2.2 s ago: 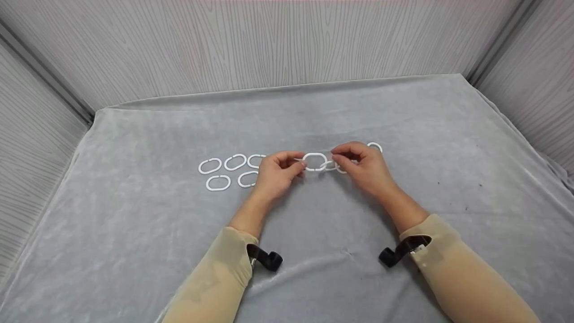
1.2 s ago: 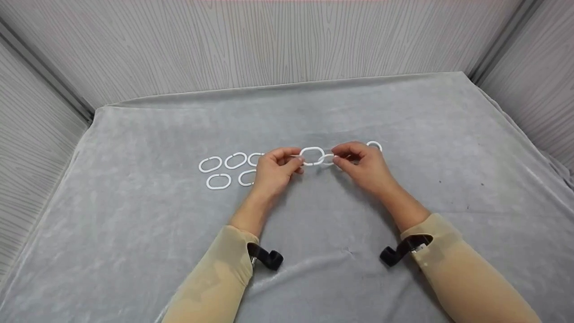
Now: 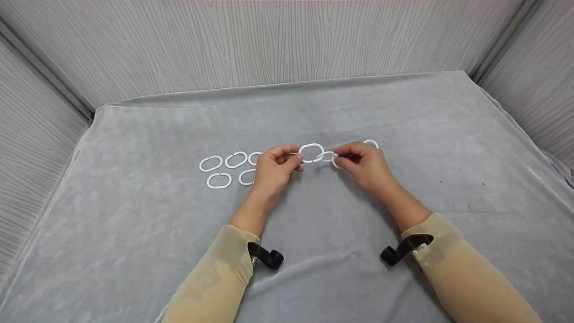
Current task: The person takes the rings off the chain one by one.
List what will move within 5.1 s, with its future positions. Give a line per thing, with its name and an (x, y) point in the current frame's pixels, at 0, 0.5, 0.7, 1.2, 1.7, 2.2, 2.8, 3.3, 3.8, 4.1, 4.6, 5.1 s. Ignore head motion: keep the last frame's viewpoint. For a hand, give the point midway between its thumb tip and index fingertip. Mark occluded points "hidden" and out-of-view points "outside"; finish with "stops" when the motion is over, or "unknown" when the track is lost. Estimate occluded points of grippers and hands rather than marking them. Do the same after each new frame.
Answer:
left hand: (298, 150) (297, 149) (297, 148) (297, 149) (299, 150) (301, 152) (304, 155) (306, 157) stops

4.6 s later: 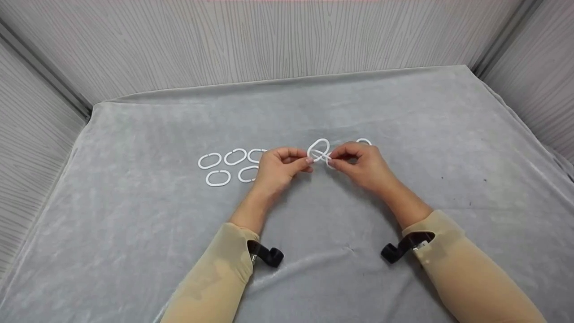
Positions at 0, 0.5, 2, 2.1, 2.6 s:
white plastic C-ring: (318, 150) (319, 150) (316, 146) (314, 145) (303, 140)
left hand: (307, 155) (308, 155) (303, 149) (301, 146) (288, 138)

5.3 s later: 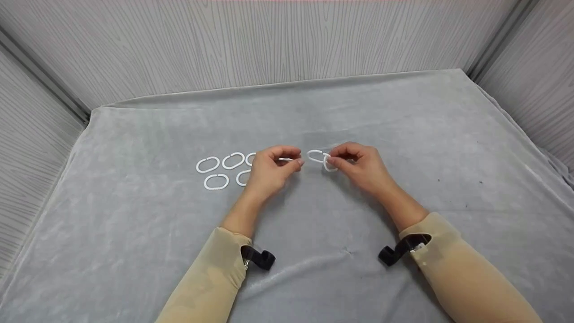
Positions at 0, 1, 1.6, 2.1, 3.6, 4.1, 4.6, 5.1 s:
white plastic C-ring: (318, 156) (316, 162) (316, 163) (312, 162) (313, 163) (312, 163) (312, 166) (312, 170)
chain of white plastic rings: (356, 148) (350, 149) (350, 150) (339, 166) stops

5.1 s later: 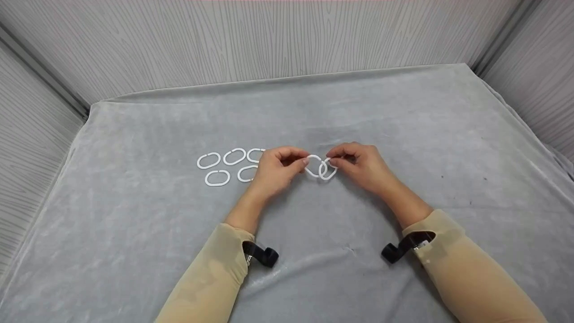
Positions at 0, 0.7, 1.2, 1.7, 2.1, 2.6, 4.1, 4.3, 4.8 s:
white plastic C-ring: (315, 166) (316, 169) (316, 170) (316, 171) (316, 171) (316, 171) (309, 169) (306, 171) (305, 178)

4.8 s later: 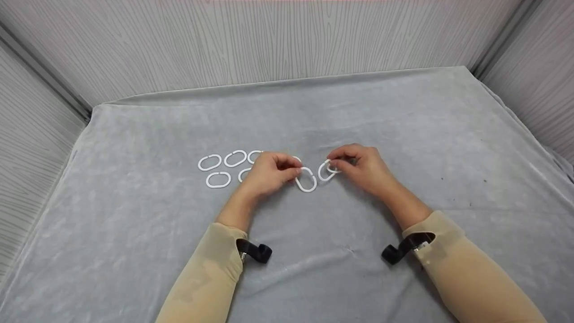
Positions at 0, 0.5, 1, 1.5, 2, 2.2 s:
left hand: (298, 166) (299, 169) (299, 170) (299, 168) (309, 162) (311, 163)

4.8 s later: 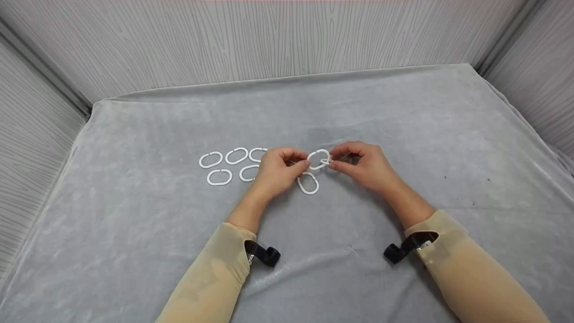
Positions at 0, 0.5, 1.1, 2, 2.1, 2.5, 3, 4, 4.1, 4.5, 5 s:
white plastic C-ring: (318, 159) (316, 154) (313, 151) (315, 157) (316, 159) (318, 164) (320, 167) (321, 170) stops

